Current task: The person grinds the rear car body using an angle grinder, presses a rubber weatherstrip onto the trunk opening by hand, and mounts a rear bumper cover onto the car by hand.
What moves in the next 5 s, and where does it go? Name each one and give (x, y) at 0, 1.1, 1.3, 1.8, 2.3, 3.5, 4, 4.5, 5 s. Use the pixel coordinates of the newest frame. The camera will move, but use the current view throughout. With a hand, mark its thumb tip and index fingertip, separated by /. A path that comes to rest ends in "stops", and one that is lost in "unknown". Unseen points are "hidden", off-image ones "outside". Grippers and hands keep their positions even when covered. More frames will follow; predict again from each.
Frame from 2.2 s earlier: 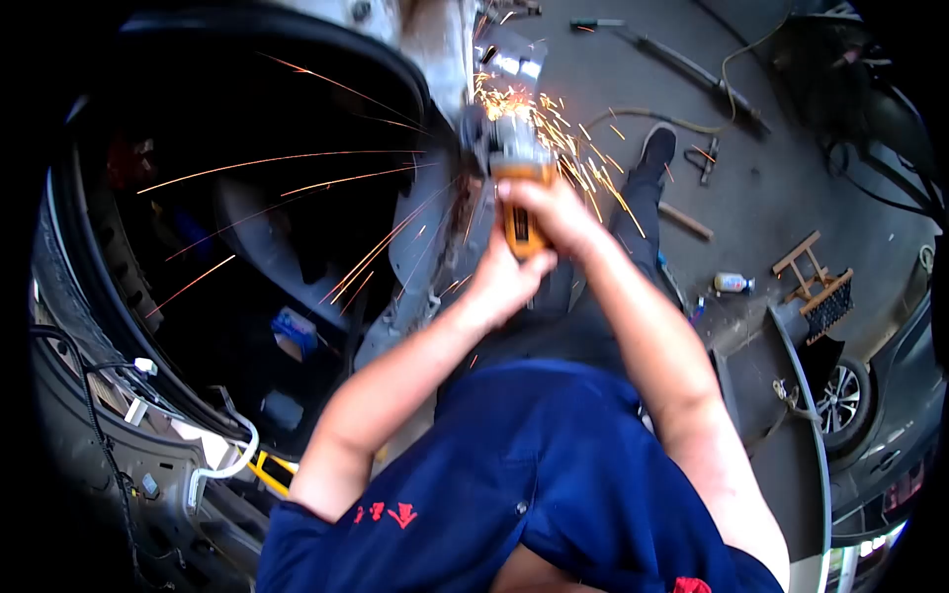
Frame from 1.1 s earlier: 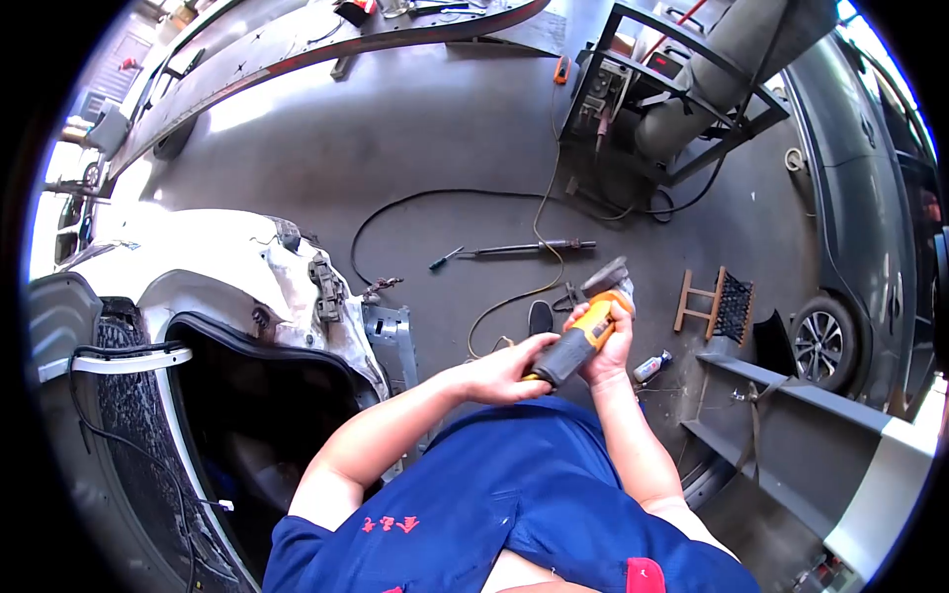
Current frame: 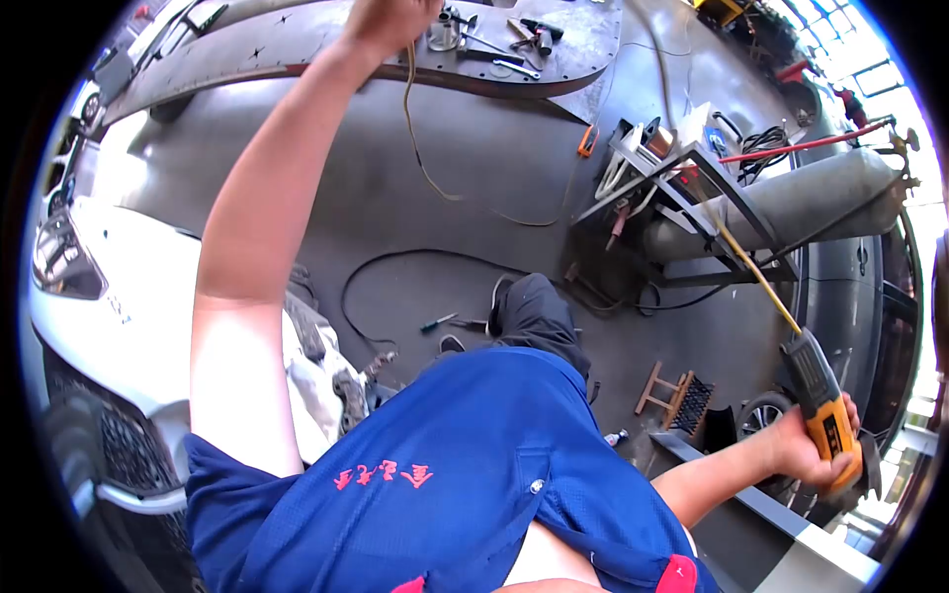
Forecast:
orange and black angle grinder: (829, 418) (562, 2) (562, 7) (563, 22) (553, 11) hidden hidden hidden hidden
left hand: outside (396, 38)/(396, 40) (412, 49)/(410, 54) (567, 161)/(583, 157) (606, 200)/(607, 195) (620, 322)/(615, 324) (596, 512)/(595, 508) (579, 521)/(579, 517) (542, 587)/(541, 584)
right hand: (848, 454)/(854, 423) (558, 21)/(564, 20) (556, 22)/(556, 20) (558, 34)/(558, 32) (547, 48)/(546, 50) (441, 401)/(440, 398) (424, 327)/(425, 324) (422, 472)/(425, 471) (428, 530)/(426, 522)

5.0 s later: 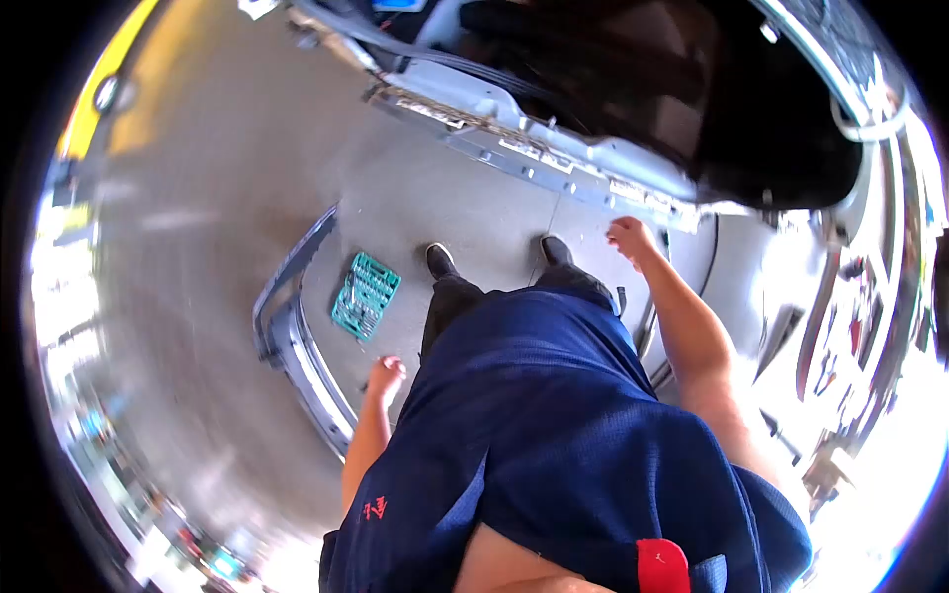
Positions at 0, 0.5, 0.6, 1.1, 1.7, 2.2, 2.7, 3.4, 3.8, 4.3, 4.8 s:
left hand: (400, 364)/(402, 361) (333, 226)/(337, 223) (373, 242)/(379, 234) (351, 219)/(349, 223) (453, 193)/(455, 195) (409, 226)/(410, 224) (362, 206)/(365, 209) unknown
right hand: (609, 228)/(608, 225) (560, 405)/(559, 402) (547, 411)/(545, 410) (513, 399)/(514, 397) (438, 403)/(432, 401) (511, 409)/(513, 405) (529, 355)/(530, 351) (491, 389)/(493, 387) unknown

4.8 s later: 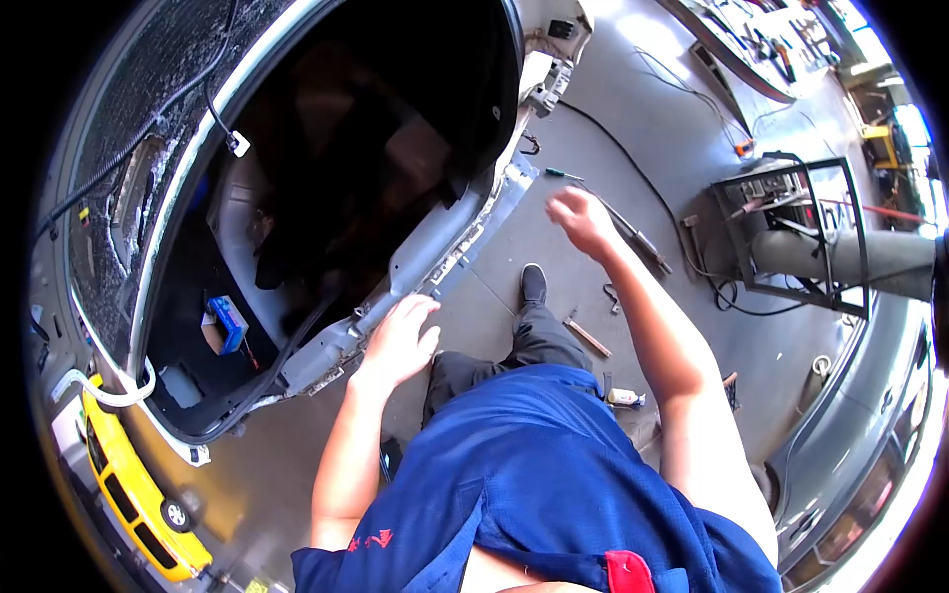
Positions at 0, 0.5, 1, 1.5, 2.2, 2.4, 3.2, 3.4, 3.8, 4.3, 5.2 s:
black rubber weatherstrip: (348, 282) (366, 281) (386, 267) (411, 238) (462, 312) (525, 328) (476, 320) (472, 326) (477, 332) (457, 336) (421, 332)
left hand: (435, 334)/(435, 310) (476, 271)/(476, 253) (503, 182)/(481, 157) (481, 182)/(470, 176) (476, 276)/(469, 272) (525, 276)/(518, 274) (499, 239)/(486, 247) (496, 237)/(483, 245) (495, 236)/(484, 246) (478, 233)/(463, 249) (406, 310)/(418, 308)
right hand: (550, 207)/(551, 205) (506, 120)/(515, 114) (505, 125)/(514, 120) (503, 127)/(514, 129) (509, 138)/(520, 151) (512, 159)/(522, 169) (499, 157)/(510, 164) (494, 159)/(503, 167) (496, 192)/(502, 207) (479, 212)/(488, 233) (458, 240)/(465, 258)

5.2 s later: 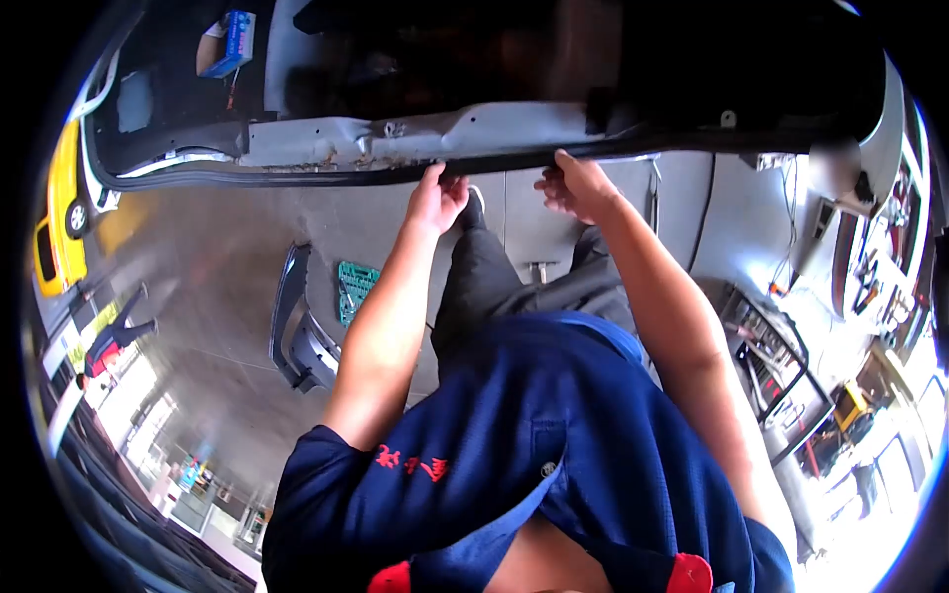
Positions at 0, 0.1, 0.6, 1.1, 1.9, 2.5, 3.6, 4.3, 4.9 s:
black rubber weatherstrip: (415, 173) (406, 174) (407, 165) (408, 169) (399, 167) (371, 169) (395, 156) (382, 159) (381, 158)
left hand: (438, 164)/(451, 170) (439, 164)/(449, 170) (438, 161)/(447, 167) (436, 162)/(448, 171) (434, 159)/(452, 170) (386, 165)/(386, 180) (340, 158)/(345, 172) (312, 162)/(310, 175) (320, 166)/(317, 177)
right hand: (557, 153)/(547, 174) (548, 155)/(534, 175) (552, 144)/(535, 159) (590, 155)/(595, 169) (650, 138)/(658, 146) (445, 155)/(435, 174) (385, 154)/(376, 180) (367, 154)/(354, 170) (333, 162)/(324, 172)

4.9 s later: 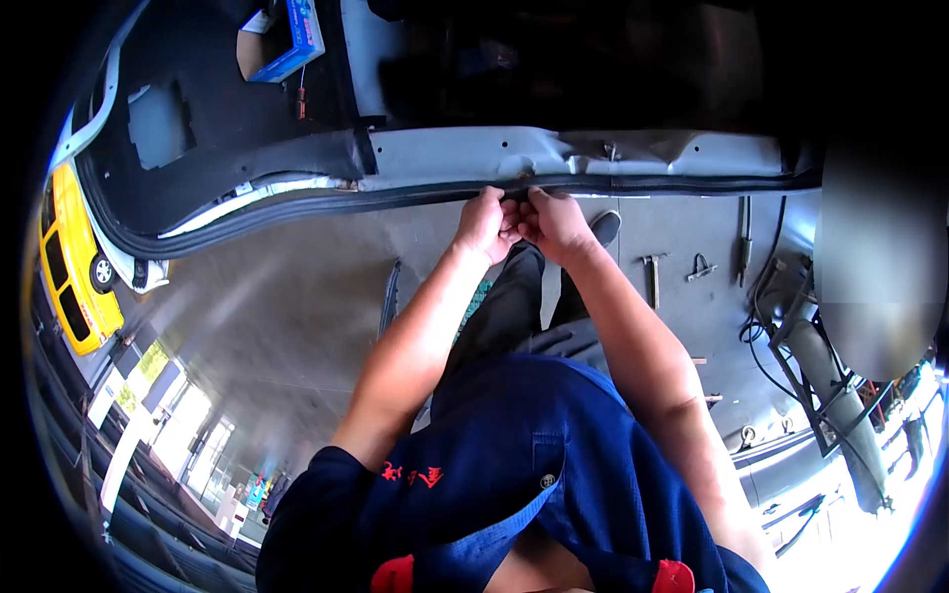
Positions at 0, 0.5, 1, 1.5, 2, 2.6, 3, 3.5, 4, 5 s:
black rubber weatherstrip: (601, 185) (603, 185) (594, 181) (589, 174) (584, 184) (589, 185) (588, 185) (502, 183) (502, 174) (497, 173)
left hand: (502, 190)/(507, 206) (485, 172)/(501, 197) (485, 182)/(495, 207) (492, 182)/(494, 196) (400, 190)/(412, 198) (394, 185)/(407, 196) (299, 188)/(302, 199) (294, 188)/(298, 194) (301, 188)/(308, 190) (301, 186)/(307, 196)
right hand: (530, 187)/(519, 200) (533, 188)/(523, 208) (533, 190)/(519, 216) (532, 183)/(519, 209) (513, 181)/(496, 201) (504, 182)/(492, 201) (432, 201)/(426, 223) (329, 200)/(317, 221) (328, 186)/(315, 206) (354, 179)/(336, 201)

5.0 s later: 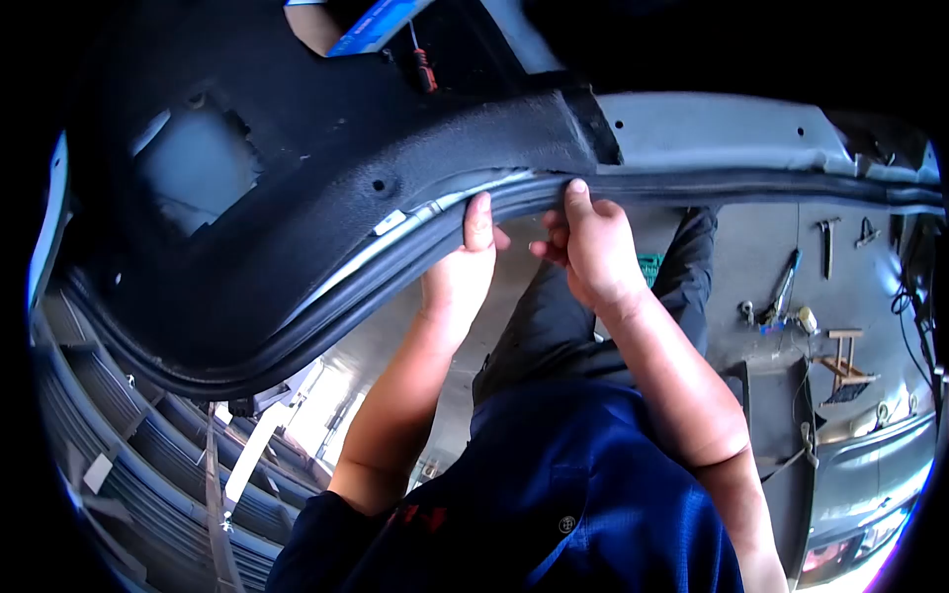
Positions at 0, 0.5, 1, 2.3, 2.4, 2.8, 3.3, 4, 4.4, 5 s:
black rubber weatherstrip: (816, 188) (821, 183) (854, 211) (888, 280) (900, 295) (873, 311) (801, 301) (514, 380) stops
left hand: (483, 196)/(492, 209) (486, 196)/(489, 210) (431, 247)/(454, 256) (328, 321)/(353, 296) (308, 325)/(345, 304) (373, 270)/(418, 287) (454, 216)/(473, 231) (536, 343)/(540, 335) (623, 371)/(631, 368) (540, 330)/(548, 324)
right hand: (573, 177)/(547, 213) (499, 198)/(485, 234) (500, 193)/(482, 226) (597, 195)/(578, 224) (608, 196)/(588, 223) (549, 314)/(566, 302) (536, 323)/(541, 302) (539, 314)/(542, 304) (535, 317)/(530, 317) (541, 322)/(546, 315)

